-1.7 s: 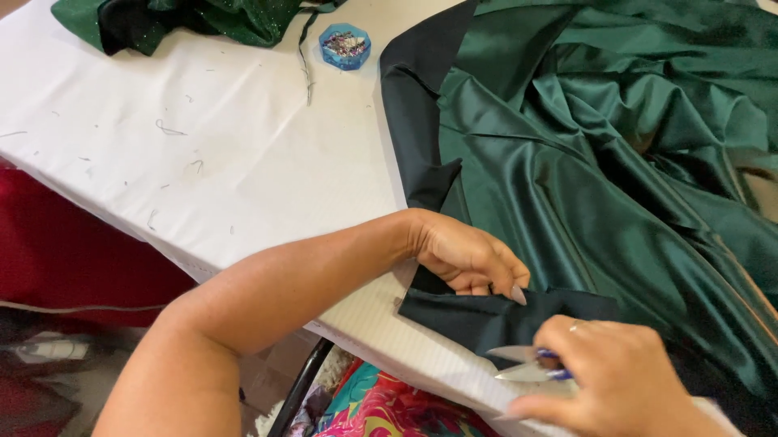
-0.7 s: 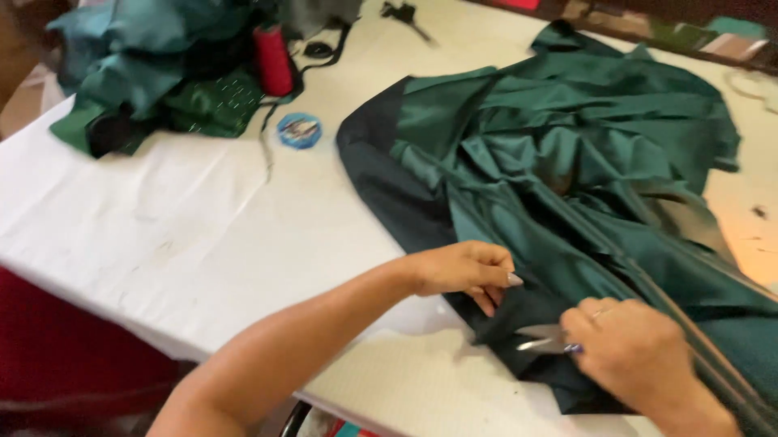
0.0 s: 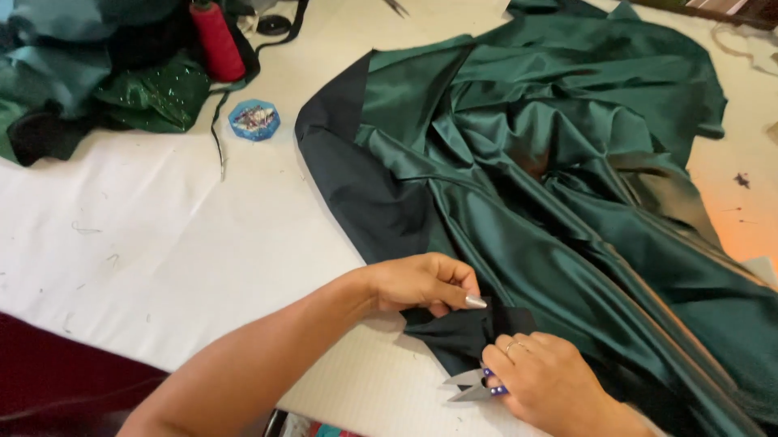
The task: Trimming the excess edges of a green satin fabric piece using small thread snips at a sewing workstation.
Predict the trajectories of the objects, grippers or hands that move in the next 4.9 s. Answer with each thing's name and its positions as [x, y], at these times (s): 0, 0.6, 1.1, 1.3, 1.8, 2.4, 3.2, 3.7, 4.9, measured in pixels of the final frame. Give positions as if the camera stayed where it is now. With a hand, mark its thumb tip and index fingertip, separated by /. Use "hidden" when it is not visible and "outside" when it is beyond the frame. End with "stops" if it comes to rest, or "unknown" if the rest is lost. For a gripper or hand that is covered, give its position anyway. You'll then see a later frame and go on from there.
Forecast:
green satin fabric piece: [535, 182] [502, 197] [495, 189] [499, 188] [498, 184] [501, 184] [501, 185] [512, 186] [510, 187]
blue-handled thread snips: [486, 384] [542, 386] [535, 372] [540, 370] [532, 368] [533, 365] [531, 376] [479, 396] [475, 406]
left hand: [478, 304]/[470, 303] [476, 340]/[465, 332] [482, 344]/[464, 337] [483, 344]/[464, 336] [482, 342]/[464, 334] [482, 339]/[465, 333] [484, 338]/[467, 334] [477, 340]/[465, 335] [472, 320]/[445, 318]
right hand: [492, 370]/[499, 369] [540, 390]/[542, 388] [545, 369]/[555, 397] [547, 365]/[560, 398] [541, 364]/[555, 392] [539, 363]/[551, 389] [532, 374]/[556, 396] [465, 372]/[497, 385] [471, 377]/[493, 391]

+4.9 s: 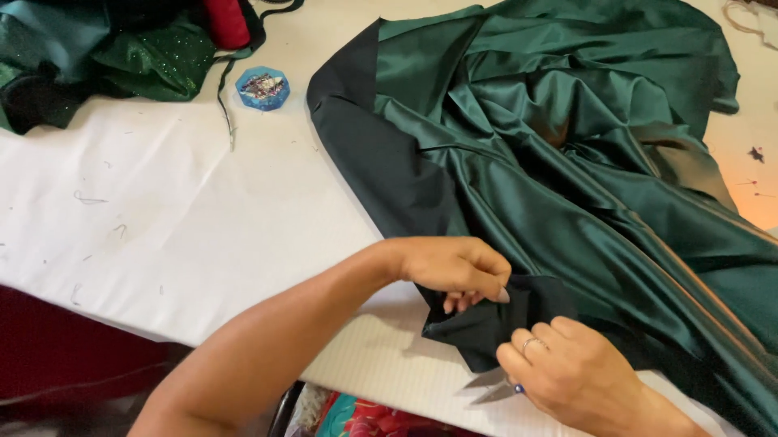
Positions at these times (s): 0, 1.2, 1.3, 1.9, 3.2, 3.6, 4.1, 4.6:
green satin fabric piece: [547, 164] [533, 161] [532, 161] [532, 161] [531, 161] [530, 161] [533, 161] [542, 162]
blue-handled thread snips: [508, 382] [558, 343] [557, 342] [555, 344] [543, 340] [543, 341] [513, 378] [500, 389]
left hand: [507, 297]/[478, 295] [507, 315]/[489, 309] [506, 316]/[488, 307] [507, 317]/[484, 302] [504, 318]/[486, 306] [505, 319]/[487, 306] [508, 314]/[493, 310] [509, 321]/[481, 315]
right hand: [504, 354]/[525, 368] [553, 354]/[568, 348] [554, 353]/[567, 348] [549, 354]/[563, 350] [540, 345]/[553, 350] [538, 340]/[560, 358] [498, 392]/[528, 363] [497, 372]/[513, 371]

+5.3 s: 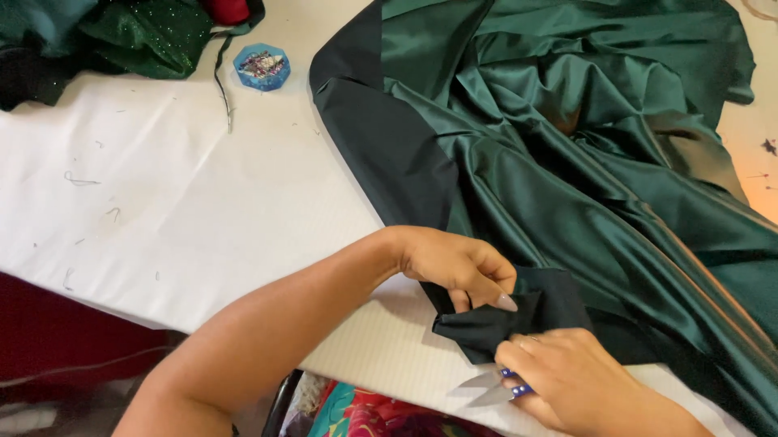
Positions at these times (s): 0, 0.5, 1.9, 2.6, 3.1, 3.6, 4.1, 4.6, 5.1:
blue-handled thread snips: [507, 385] [558, 342] [545, 338] [544, 338] [513, 358] [510, 368] [535, 372] [545, 332] [541, 331]
left hand: [512, 307]/[485, 298] [517, 317]/[487, 304] [518, 317]/[491, 309] [518, 319]/[487, 306] [521, 297]/[497, 295] [511, 291]/[491, 287] [506, 299]/[491, 293] [511, 304]/[486, 289] [512, 304]/[490, 291]
right hand: [509, 391]/[517, 374] [553, 351]/[569, 345] [541, 338]/[572, 348] [541, 341]/[567, 352] [488, 365]/[532, 346] [509, 343]/[527, 356] [524, 406]/[530, 366] [540, 347]/[561, 336] [536, 343]/[558, 333]

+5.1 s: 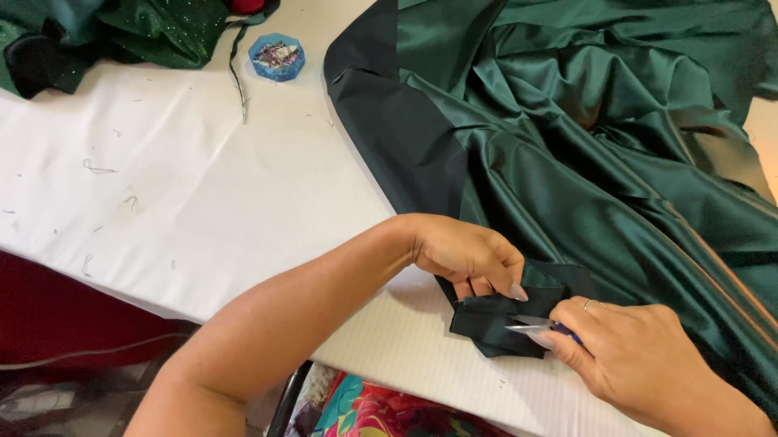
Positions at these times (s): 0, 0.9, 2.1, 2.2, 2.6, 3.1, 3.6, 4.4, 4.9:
blue-handled thread snips: [552, 328] [544, 325] [509, 360] [509, 359] [508, 362] [518, 361] [547, 373] [593, 305] [588, 306]
left hand: [524, 300]/[502, 287] [524, 299]/[504, 288] [502, 282]/[494, 283] [497, 282]/[500, 281] [501, 290]/[488, 291] [490, 301]/[487, 294] [519, 284]/[509, 274] [547, 258]/[526, 256] [549, 260]/[528, 260]
right hand: [547, 340]/[569, 331] [537, 334]/[571, 337] [513, 344]/[525, 345] [513, 342]/[525, 345] [515, 342]/[526, 348] [523, 342]/[535, 349] [530, 403]/[540, 360] [582, 317]/[593, 317] [577, 316]/[594, 316]

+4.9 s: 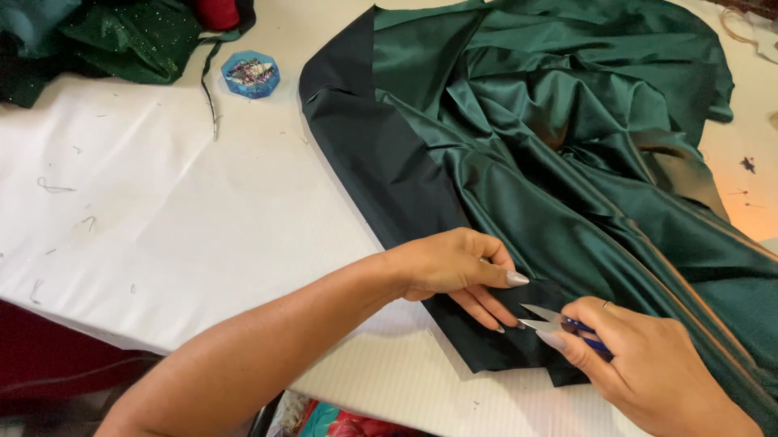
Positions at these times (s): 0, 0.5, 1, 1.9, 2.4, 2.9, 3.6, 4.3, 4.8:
green satin fabric piece: [543, 165] [544, 165] [545, 169] [540, 162] [543, 161] [541, 162] [554, 162] [561, 159] [562, 160]
blue-handled thread snips: [565, 324] [563, 324] [622, 302] [556, 243] [565, 235] [558, 237] [566, 245] [597, 296] [577, 289]
left hand: [526, 281]/[505, 280] [529, 285]/[508, 285] [530, 293]/[508, 290] [531, 295]/[478, 268] [521, 211]/[512, 244] [512, 210]/[508, 253] [541, 279]/[512, 280] [539, 266]/[526, 278] [537, 266]/[534, 278]
right hand: [555, 335]/[571, 334] [554, 328]/[573, 339] [570, 326]/[586, 302] [531, 257]/[541, 263] [538, 241]/[531, 243] [532, 246]/[528, 253] [542, 251]/[539, 256] [594, 305]/[610, 314] [573, 297]/[583, 310]

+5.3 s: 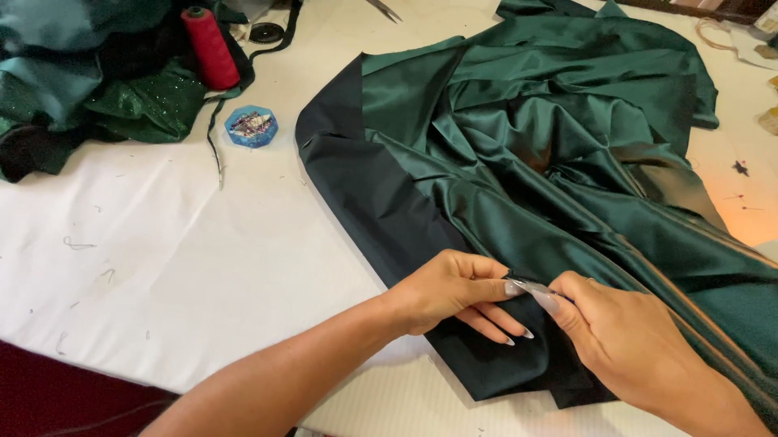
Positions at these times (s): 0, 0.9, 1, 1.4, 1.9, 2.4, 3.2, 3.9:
blue-handled thread snips: [550, 294] [534, 294] [533, 294] [532, 293] [534, 288] [532, 288] [584, 242] [569, 255]
left hand: [519, 285]/[519, 297] [509, 293]/[519, 269] [514, 295]/[519, 292] [516, 292]/[506, 299] [515, 288]/[506, 293] [518, 291]/[508, 298] [521, 295]/[506, 298] [507, 303]/[504, 302]
right hand: [548, 302]/[560, 313] [541, 284]/[551, 336] [541, 284]/[550, 339] [543, 286]/[553, 335] [547, 286]/[556, 331] [540, 284]/[555, 331] [579, 257]/[559, 267] [543, 265]/[553, 283]

